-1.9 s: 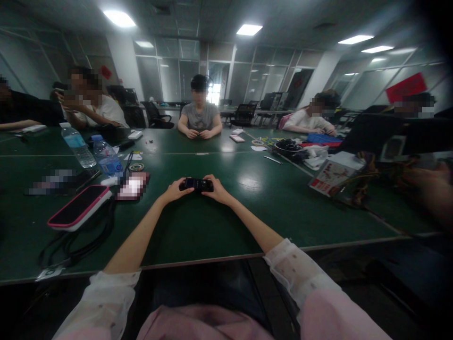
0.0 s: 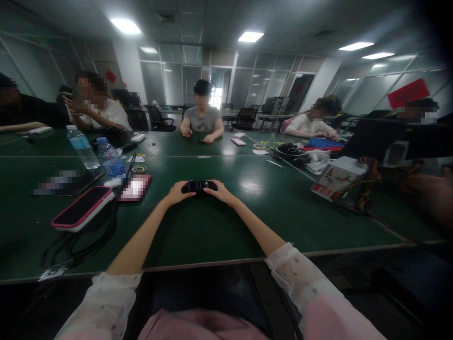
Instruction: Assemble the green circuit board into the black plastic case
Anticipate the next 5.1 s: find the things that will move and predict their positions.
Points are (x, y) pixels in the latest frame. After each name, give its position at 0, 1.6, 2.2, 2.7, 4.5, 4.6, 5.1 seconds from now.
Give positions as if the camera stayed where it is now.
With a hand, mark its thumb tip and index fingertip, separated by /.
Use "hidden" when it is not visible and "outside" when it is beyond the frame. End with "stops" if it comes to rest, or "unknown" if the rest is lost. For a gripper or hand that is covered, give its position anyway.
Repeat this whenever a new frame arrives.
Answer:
black plastic case cover: (200, 186) (229, 172) (229, 176) (229, 176) (202, 183) stops
right hand: (206, 190)/(207, 182) (229, 177)/(237, 171) (230, 181)/(236, 175) (229, 181)/(237, 174) (207, 190)/(207, 177) stops

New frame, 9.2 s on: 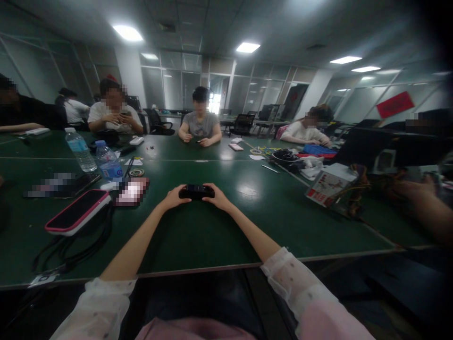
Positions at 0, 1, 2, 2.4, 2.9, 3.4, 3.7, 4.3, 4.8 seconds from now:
black plastic case cover: (197, 191) (198, 189) (214, 174) (228, 175) (227, 176) (221, 179) (220, 180) (219, 182) (207, 179)
right hand: (204, 198)/(204, 184) (204, 197)/(205, 184) (216, 180)/(221, 174) (228, 180)/(235, 174) (227, 182)/(234, 176) (224, 184)/(229, 177) (223, 182)/(230, 175) (221, 188)/(221, 177) (211, 186)/(211, 173)

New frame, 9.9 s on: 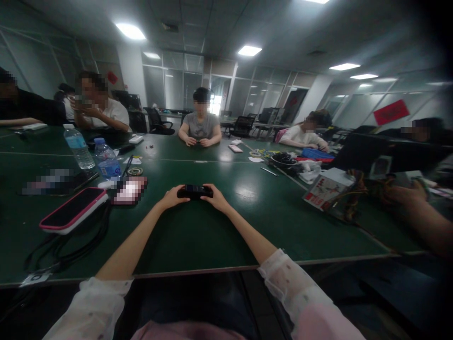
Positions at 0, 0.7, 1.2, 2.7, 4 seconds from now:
black plastic case cover: (195, 191) (227, 175) (220, 181) (205, 181) (195, 191)
right hand: (202, 197)/(203, 186) (226, 180)/(235, 176) (221, 186)/(227, 179) (208, 187)/(212, 178) (202, 200)/(202, 187)

